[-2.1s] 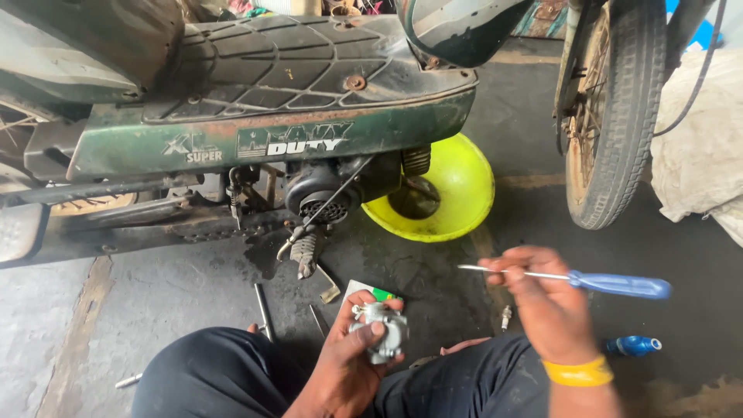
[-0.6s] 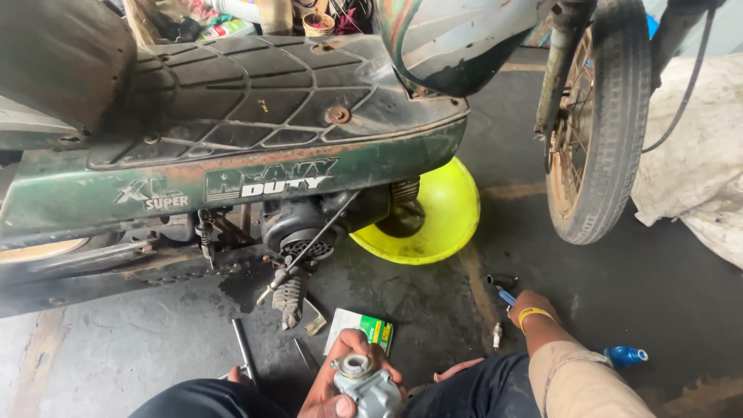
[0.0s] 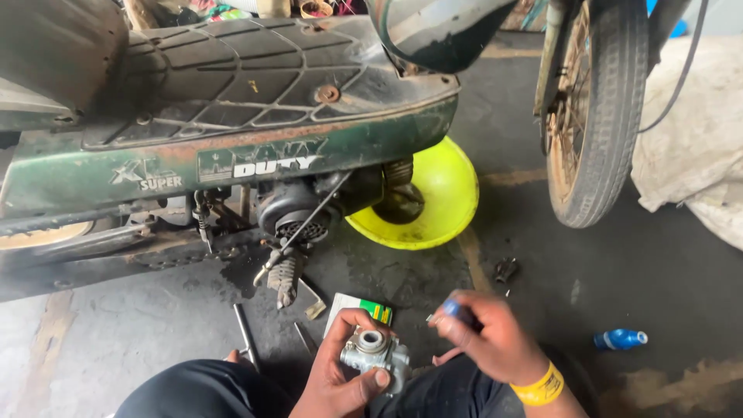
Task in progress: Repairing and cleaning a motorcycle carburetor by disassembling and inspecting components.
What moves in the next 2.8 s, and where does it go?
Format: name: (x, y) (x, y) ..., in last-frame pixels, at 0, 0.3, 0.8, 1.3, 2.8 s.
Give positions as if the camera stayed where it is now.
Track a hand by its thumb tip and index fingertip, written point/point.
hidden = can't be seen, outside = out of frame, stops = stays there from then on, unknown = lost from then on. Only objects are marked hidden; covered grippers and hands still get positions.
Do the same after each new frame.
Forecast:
blue-handled screwdriver: (454, 312) (426, 345) (429, 349) (424, 333) (500, 305)
left hand: (385, 376)/(372, 335) (394, 385)/(379, 343) (396, 383)/(383, 341) (397, 380)/(381, 340) (389, 355)/(367, 324)
right hand: (445, 321)/(440, 320) (418, 355)/(420, 346) (422, 367)/(425, 350) (410, 348)/(421, 339) (541, 300)/(560, 271)

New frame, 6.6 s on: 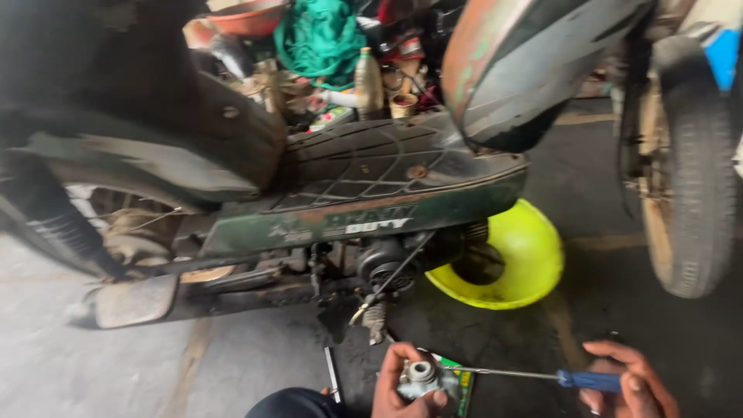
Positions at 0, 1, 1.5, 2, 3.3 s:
blue-handled screwdriver: (548, 376) (534, 365) (556, 356) (520, 377) (525, 382)
left hand: (440, 390)/(419, 359) (438, 382)/(418, 353) (421, 366)/(408, 345) (417, 355)/(411, 347) (420, 356)/(412, 349)
right hand: (618, 361)/(600, 352) (609, 358)/(583, 344) (628, 358)/(605, 351) (599, 369)/(577, 365) (593, 379)/(573, 355)

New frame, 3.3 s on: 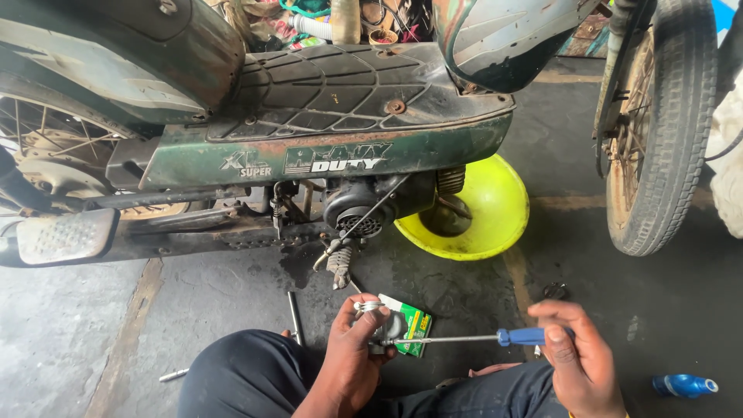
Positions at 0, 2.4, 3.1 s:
silver metal carburetor: (382, 325) (410, 346) (391, 354)
blue-handled screwdriver: (488, 338) (558, 295) (579, 279)
left hand: (384, 312)/(377, 305) (387, 328)/(394, 326) (369, 327)/(398, 316)
right hand: (554, 336)/(537, 314) (558, 308)/(565, 306) (556, 299)/(555, 297)

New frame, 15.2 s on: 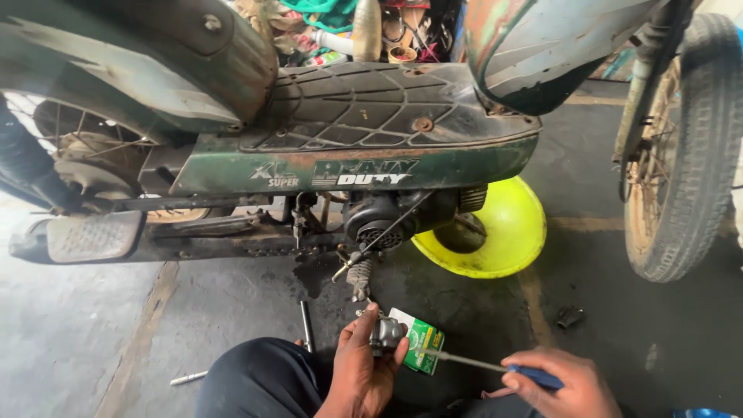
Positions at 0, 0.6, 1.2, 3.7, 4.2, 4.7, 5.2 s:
silver metal carburetor: (385, 333) (385, 333) (383, 330) (360, 329) (356, 328) (346, 326) (397, 346)
blue-handled screwdriver: (497, 368) (468, 367) (463, 367) hidden hidden (472, 370) (608, 300)
left hand: (369, 305)/(371, 318) (378, 308)/(369, 317) (379, 308)/(364, 315) (332, 318)/(351, 299) (311, 318)/(346, 302) (317, 306)/(329, 296) (366, 325)/(388, 317)
right hand: (511, 378)/(510, 358) (478, 379)/(477, 355) (467, 380)/(467, 350) unknown

